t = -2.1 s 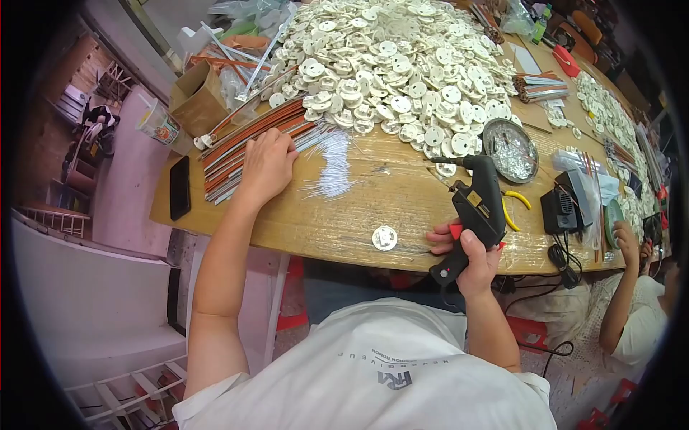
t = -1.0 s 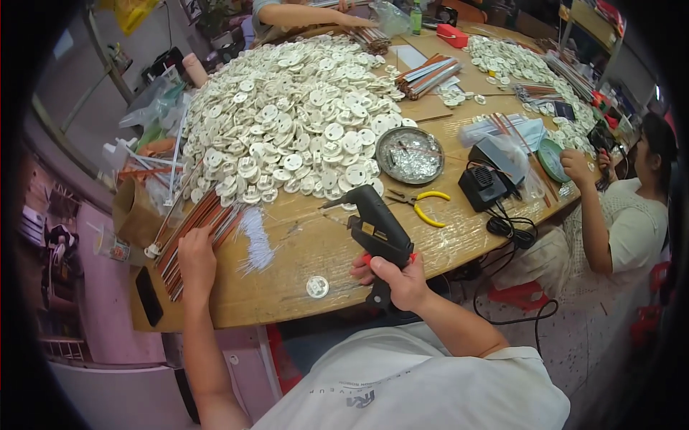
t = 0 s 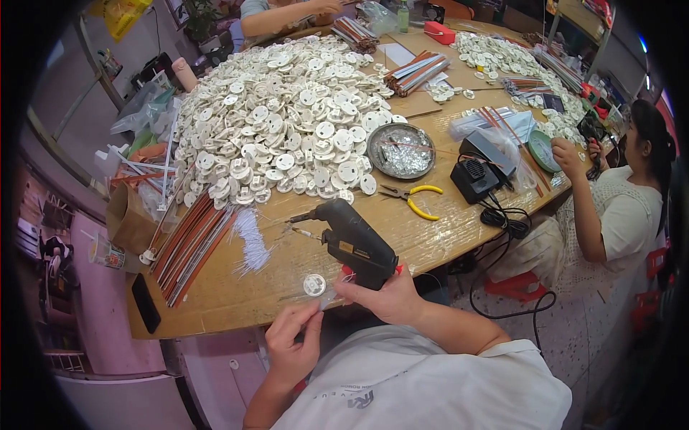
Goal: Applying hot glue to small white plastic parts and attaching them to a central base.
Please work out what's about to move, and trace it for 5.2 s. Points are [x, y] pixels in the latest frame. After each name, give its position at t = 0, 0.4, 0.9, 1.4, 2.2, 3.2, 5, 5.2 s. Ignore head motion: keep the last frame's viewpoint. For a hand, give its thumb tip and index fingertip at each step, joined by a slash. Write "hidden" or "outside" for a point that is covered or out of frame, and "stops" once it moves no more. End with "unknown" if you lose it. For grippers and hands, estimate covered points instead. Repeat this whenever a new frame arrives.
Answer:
black soldering gun with red trigger: [358, 245] [350, 268] [355, 271] [357, 270] [393, 243] [407, 294] [412, 309] [413, 308]
thin LED filament strip: [320, 307] [321, 322] [326, 316] [326, 316] [313, 315] [313, 307] stops
left hand: [319, 315]/[317, 304] [326, 319]/[325, 303] [331, 319]/[329, 315] [332, 318]/[328, 314] [316, 311]/[312, 310] [316, 303]/[311, 303] stops
right hand: [339, 289]/[340, 273] [338, 302]/[339, 288] [340, 309]/[338, 292] [341, 308]/[340, 296] [367, 288]/[360, 264] [412, 321]/[402, 308] stops

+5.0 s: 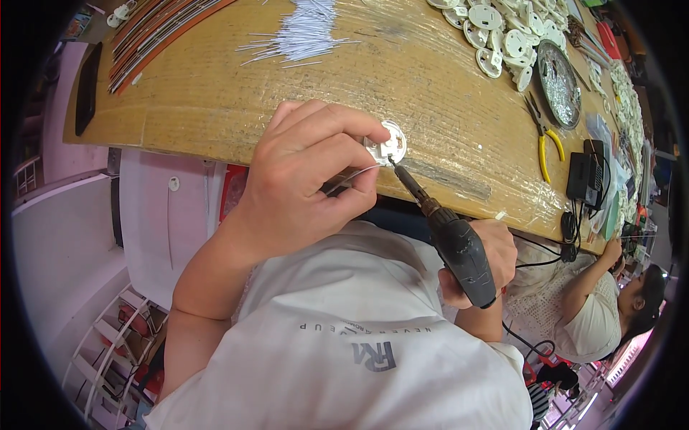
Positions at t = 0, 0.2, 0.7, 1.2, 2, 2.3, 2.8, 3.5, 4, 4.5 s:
black soldering gun with red trigger: [463, 256] [464, 256] [465, 256] [474, 248] [431, 220] [438, 208] [505, 192] [448, 158] [505, 159] [477, 150]
round white plastic base: [388, 143] [388, 144] [389, 144] [389, 144] [383, 140] [378, 139] [411, 154] [411, 154] [406, 169] [419, 173]
thin LED filament strip: [350, 178] [349, 179] [351, 179] [349, 177] hidden hidden hidden [380, 190] hidden hidden
left hand: [359, 166]/[362, 168] [358, 167]/[363, 167] [360, 166]/[364, 167] [359, 163]/[363, 165] [333, 156]/[332, 155] [328, 153]/[326, 152] [353, 173]/[370, 160] [364, 195]/[380, 192] [366, 180]/[368, 174] [359, 157]/[359, 156]
right hand: [445, 271]/[455, 244] [445, 270]/[455, 245] [446, 271]/[454, 245] [453, 262]/[460, 246] [431, 255]/[443, 234] [430, 249]/[442, 228] [459, 223]/[457, 188] [389, 204]/[411, 178] [455, 196]/[449, 161] [443, 199]/[428, 162]

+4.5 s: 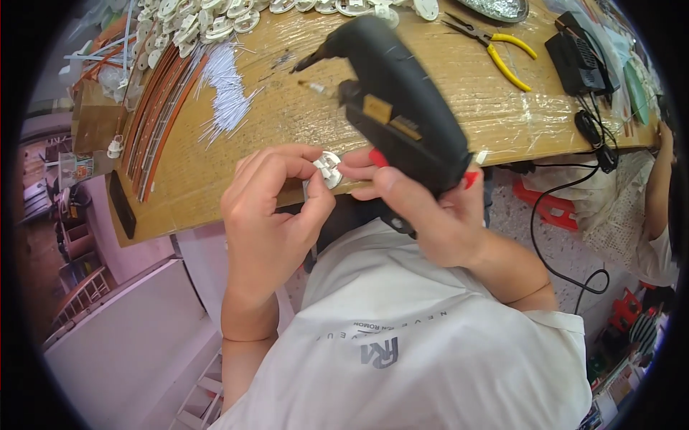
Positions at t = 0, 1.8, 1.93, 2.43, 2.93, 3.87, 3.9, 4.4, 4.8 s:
black soldering gun with red trigger: [403, 110] [458, 95] [458, 96] [456, 97] [463, 145] [436, 171] stops
right hand: [388, 174]/[363, 148] [429, 151]/[411, 121] [435, 150]/[404, 121] [430, 151]/[408, 124] [451, 202]/[439, 180] [438, 226]/[434, 218] stops

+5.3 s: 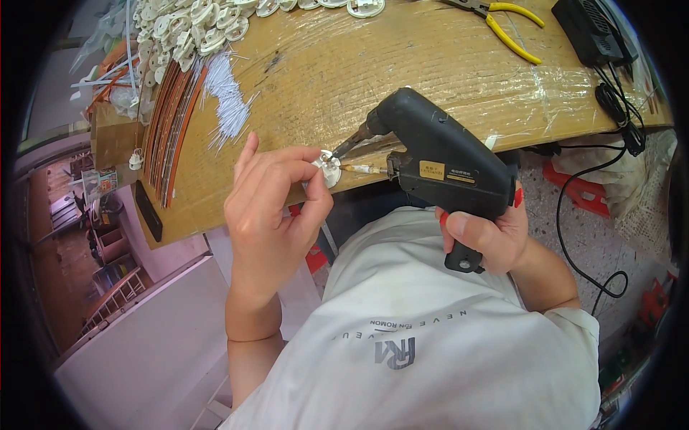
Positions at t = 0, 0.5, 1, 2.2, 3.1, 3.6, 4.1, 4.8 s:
black soldering gun with red trigger: [447, 157] [460, 147] [473, 137] [512, 37] [591, 56] [504, 6] [497, 0] [526, 9]
round white plastic base: [326, 169] [326, 168] [323, 169] [264, 229] hidden hidden hidden hidden
left hand: [312, 176]/[310, 176] [313, 176]/[310, 176] [332, 180]/[312, 160] [275, 219]/[265, 219] [263, 272]/[261, 234] [272, 130]/[266, 138] [285, 117]/[279, 122] [313, 138]/[306, 143]
right hand: [451, 218]/[445, 211] [459, 212]/[446, 192] [466, 212]/[446, 171] [518, 97]/[475, 77] [601, 97]/[545, 63] [489, 38]/[456, 45] [475, 22]/[453, 39] [521, 44]/[487, 46]

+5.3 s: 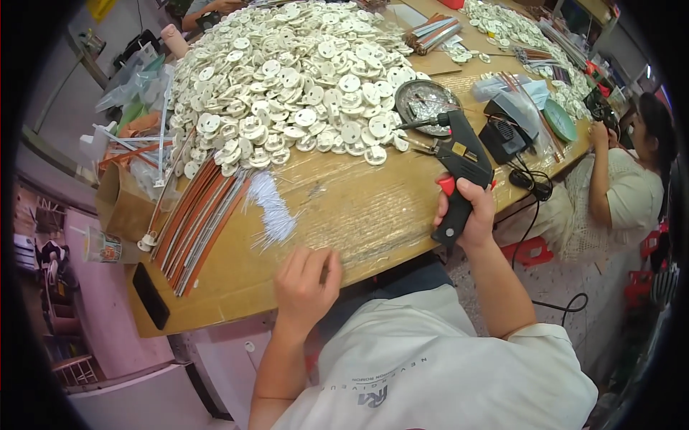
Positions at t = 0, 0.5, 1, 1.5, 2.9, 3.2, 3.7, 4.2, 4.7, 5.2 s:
black soldering gun with red trigger: [464, 153] [468, 156] [468, 160] [473, 160] [459, 170] [455, 172] [460, 171] [445, 228] stops
round white plastic base: hidden hidden [355, 219] [351, 240] stops
left hand: [332, 254]/[329, 252] [360, 138]/[345, 128] [348, 216]/[344, 201] [353, 262]/[341, 232] [297, 217]/[290, 204] [305, 211]/[301, 206] [322, 231]/[326, 221] [336, 253]/[333, 249] stops
right hand: [463, 178]/[439, 178] [465, 183]/[442, 179] [466, 192]/[443, 177] [470, 190]/[443, 185] [457, 204]/[436, 193] [449, 209]/[435, 191] [454, 209]/[436, 194] [442, 266]/[441, 260] [445, 273]/[443, 261] [445, 271]/[443, 259]

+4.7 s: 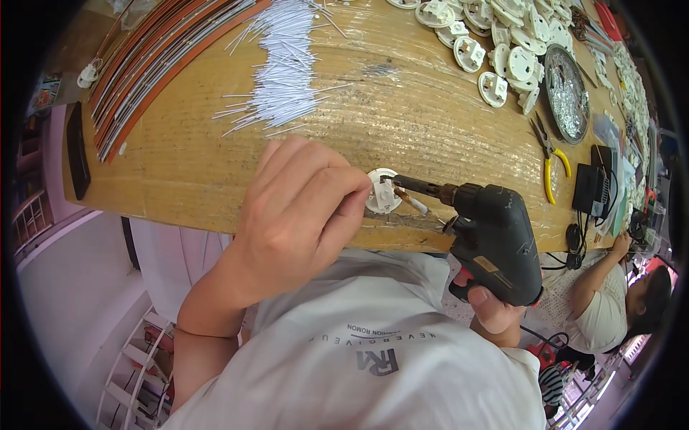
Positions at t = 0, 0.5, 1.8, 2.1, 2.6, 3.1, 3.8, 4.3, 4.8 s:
black soldering gun with red trigger: [497, 245] [497, 245] [513, 231] [525, 228] [499, 209] [500, 181] [516, 187] [517, 192] [496, 230]
short white wire: [375, 183] [376, 181] [360, 181] [384, 188] [390, 171] hidden hidden hidden hidden
left hand: [353, 186]/[358, 183] [354, 191]/[357, 184] [337, 192]/[342, 184] [365, 194]/[373, 189] [376, 191]/[385, 183] [361, 185]/[365, 180] [366, 176]/[367, 173] [365, 178]/[366, 175] [366, 185]/[369, 179]
right hand: [467, 292]/[471, 274] [467, 290]/[471, 271] [481, 285]/[478, 246] [487, 286]/[476, 236] [465, 304]/[423, 200] [480, 255]/[447, 173] [490, 255]/[450, 192] [494, 265]/[452, 208] [475, 294]/[477, 223]

